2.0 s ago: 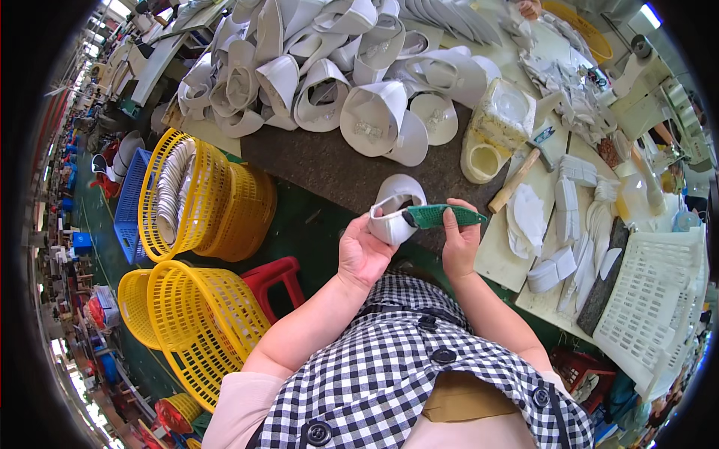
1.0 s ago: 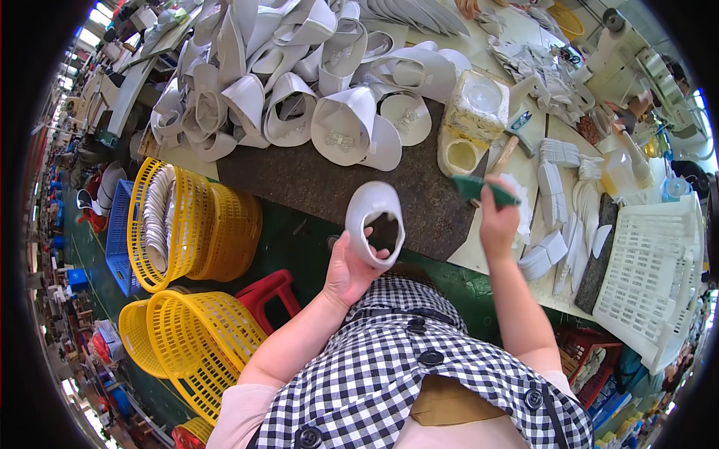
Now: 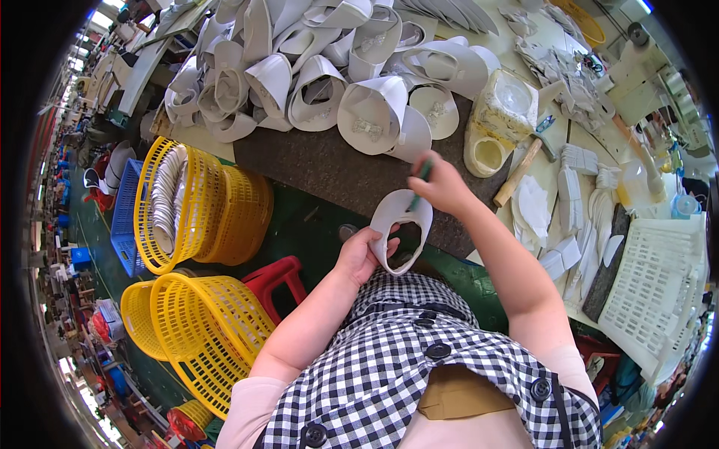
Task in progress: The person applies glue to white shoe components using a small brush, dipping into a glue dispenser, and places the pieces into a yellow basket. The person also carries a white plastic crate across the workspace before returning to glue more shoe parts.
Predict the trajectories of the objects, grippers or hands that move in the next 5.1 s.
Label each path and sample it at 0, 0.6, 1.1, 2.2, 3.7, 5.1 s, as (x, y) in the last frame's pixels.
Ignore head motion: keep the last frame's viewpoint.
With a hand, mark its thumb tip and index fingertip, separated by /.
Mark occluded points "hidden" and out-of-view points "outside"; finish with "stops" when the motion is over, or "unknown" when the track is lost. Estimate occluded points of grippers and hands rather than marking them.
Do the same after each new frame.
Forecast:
green glue brush: (420, 182) (463, 217) (471, 219) (357, 280) (446, 211) (468, 241)
white shoe upper: (400, 230) (391, 227) (314, 222) (256, 346) hidden hidden
white shoe upper: (371, 113) (371, 113) (371, 113) (371, 113) (372, 174) (434, 192)
white shoe upper: (412, 135) (412, 135) (412, 135) hidden (349, 151) (352, 166)
left hand: (377, 234)/(387, 223) (375, 239)/(376, 233) (306, 241)/(282, 231) (250, 342)/(253, 347) (376, 213)/(377, 209) (385, 213)/(372, 230)
right hand: (414, 182)/(419, 171) (450, 214)/(462, 211) (480, 208)/(483, 209) (352, 269)/(359, 266) (429, 209)/(426, 199) (496, 224)/(473, 220)

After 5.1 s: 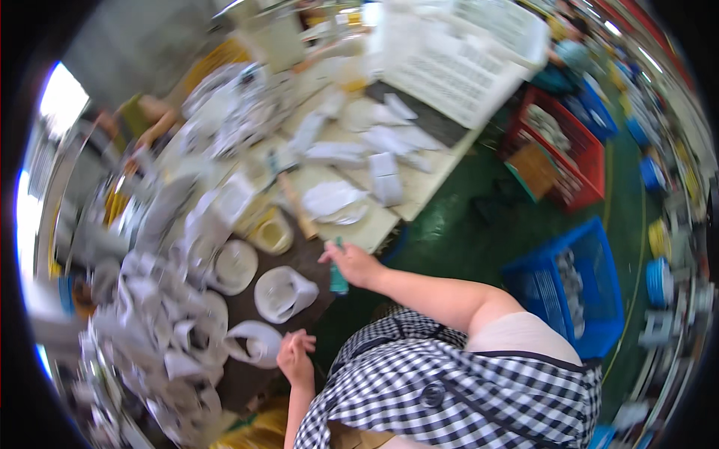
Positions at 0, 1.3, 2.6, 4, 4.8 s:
green glue brush: (338, 273) (383, 193) outside (669, 376) outside
white plastic crate: (461, 62) (461, 62) (523, 80) (606, 396) outside
left hand: (295, 335)/(309, 346) (403, 177)/(394, 175) outside (664, 378)/(667, 376) outside
right hand: (326, 248)/(325, 261) (533, 76)/(539, 80) (520, 168)/(522, 157) (540, 409)/(540, 403) outside

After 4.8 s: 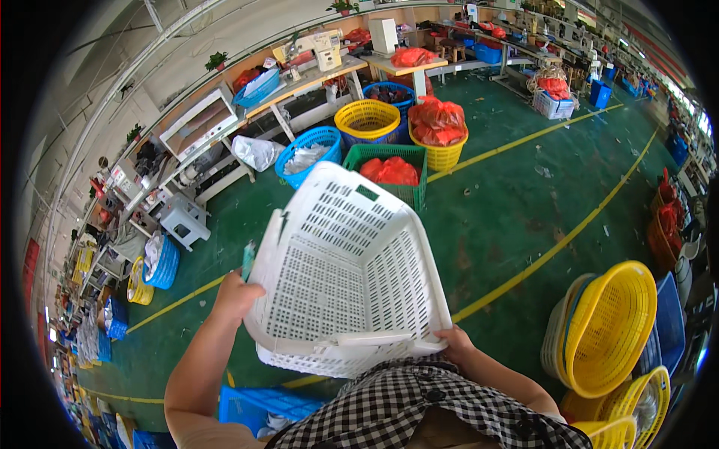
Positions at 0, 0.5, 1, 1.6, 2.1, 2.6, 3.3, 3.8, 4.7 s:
green glue brush: (247, 262) (243, 175) (287, 118) (336, 119) (324, 203) (327, 206) (332, 288) (344, 417) outside
white plastic crate: (343, 275) (320, 197) (345, 132) (377, 108) (370, 105) (370, 105) (370, 105) hidden hidden
left hand: (261, 289)/(265, 273) (256, 192)/(256, 185) (299, 126)/(298, 126) (339, 119)/(330, 117) (330, 200)/(327, 207) (316, 202)/(324, 201) (369, 305)/(378, 284) (460, 416)/(437, 395) outside
right hand: (433, 330)/(432, 321) (404, 241)/(400, 234) (415, 150)/(418, 149) (411, 104)/(413, 98) (376, 114)/(371, 102) (349, 189)/(332, 186) (335, 287)/(327, 286) (335, 420)/(334, 425) outside

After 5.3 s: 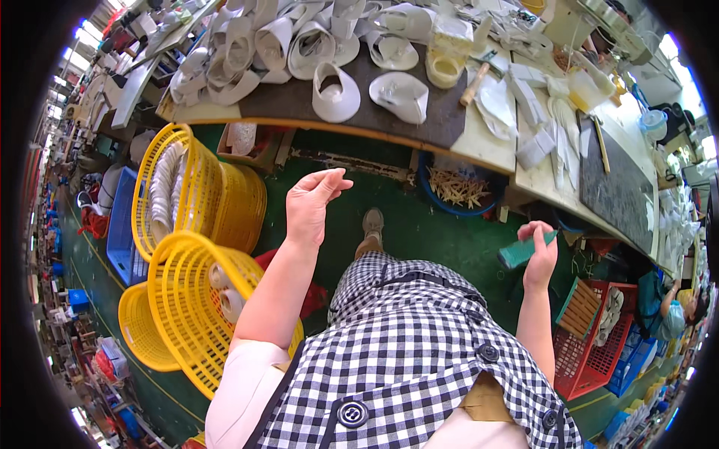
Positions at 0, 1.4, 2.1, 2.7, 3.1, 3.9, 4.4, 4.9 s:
green glue brush: (525, 250) (439, 137) (438, 115) (419, 120) (432, 97) (473, 99) (460, 82) (433, 101)
white shoe upper: (399, 97) (399, 98) (406, 85) (404, 80) (401, 97) (377, 112) (394, 92) (398, 99)
left hand: (335, 176)/(338, 173) (400, 125)/(399, 100) (370, 92)/(371, 92) (372, 70)/(396, 78) (395, 94)/(393, 93) (371, 104)/(371, 111) (385, 91)/(388, 94) (392, 97)/(393, 98)
right hand: (539, 227)/(531, 225) (426, 115)/(417, 116) (430, 94)/(420, 91) (417, 125)/(414, 116) (412, 100)/(416, 81) (478, 92)/(473, 95) (463, 79)/(463, 77) (440, 95)/(438, 93)

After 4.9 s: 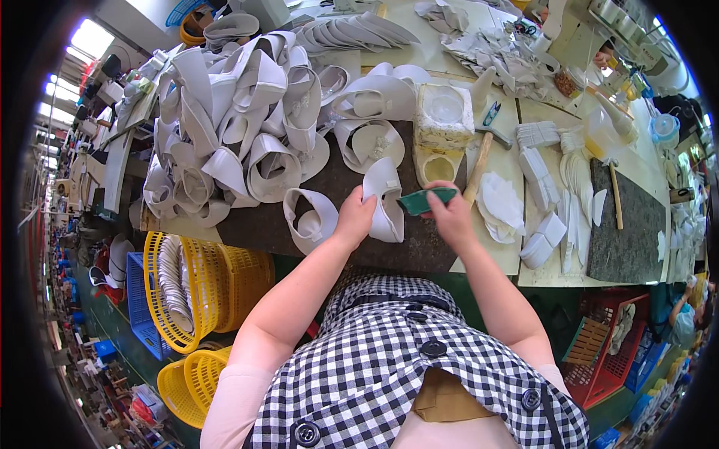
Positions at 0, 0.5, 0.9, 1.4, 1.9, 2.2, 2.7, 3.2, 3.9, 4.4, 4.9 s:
green glue brush: (425, 201) (406, 190) (396, 215) (406, 222) (446, 226) (465, 205) (378, 225) (398, 245) (449, 182) (453, 170) (428, 195)
white shoe upper: (383, 200) (378, 185) (363, 230) (370, 234) (380, 219) (380, 227) (383, 225) (384, 228) (374, 222) (391, 206) (378, 229)
left hand: (375, 197)/(378, 192) (377, 195)/(378, 180) (351, 251)/(348, 240) (361, 258)/(356, 252) (355, 240)/(360, 227) (365, 259)/(360, 242) (363, 240)/(364, 243) (358, 242)/(363, 244) (353, 246)/(345, 240) (363, 176)/(382, 180) (361, 241)/(370, 231)
right hand: (432, 192)/(430, 187) (410, 192)/(409, 182) (403, 213)/(403, 204) (407, 219)/(407, 212) (450, 217)/(448, 212) (467, 200)/(467, 193) (386, 223)/(381, 215) (412, 241)/(392, 242) (451, 186)/(452, 175) (457, 166)/(459, 158) (435, 186)/(433, 179)

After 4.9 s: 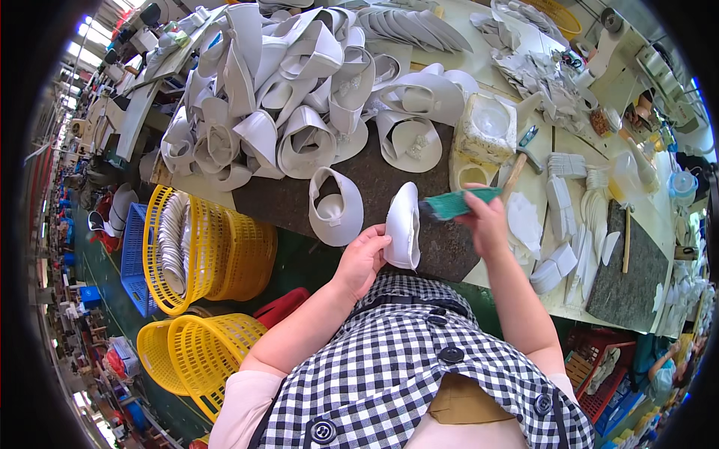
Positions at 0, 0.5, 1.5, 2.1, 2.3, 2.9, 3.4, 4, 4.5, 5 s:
green glue brush: (458, 203) (426, 255) (423, 213) (381, 219) (426, 229) (452, 194) (408, 183) (382, 229) (404, 190) (377, 265)
white shoe upper: (402, 226) (392, 221) (380, 237) (381, 243) (387, 240) (382, 242) (235, 380) (306, 384) (253, 403) (253, 403)
white shoe upper: (335, 207) (335, 207) (335, 207) (335, 207) (335, 207) (335, 207) (335, 207) (335, 207) (344, 200) (348, 245)
left hand: (386, 235)/(396, 226) (368, 215)/(398, 211) (367, 258)/(371, 247) (369, 260)/(376, 240) (371, 260)/(374, 239) (378, 261)/(350, 234) (246, 386)/(249, 384) (299, 389)/(307, 387) (192, 350)/(207, 358) (356, 268)/(362, 259)
right hand: (467, 196)/(466, 188) (432, 252)/(416, 243) (425, 211)/(426, 203) (394, 217)/(380, 212) (429, 233)/(421, 227) (459, 193)/(459, 184) (412, 178)/(413, 168) (381, 230)/(382, 214) (367, 195)/(362, 188) (364, 274)/(359, 251)

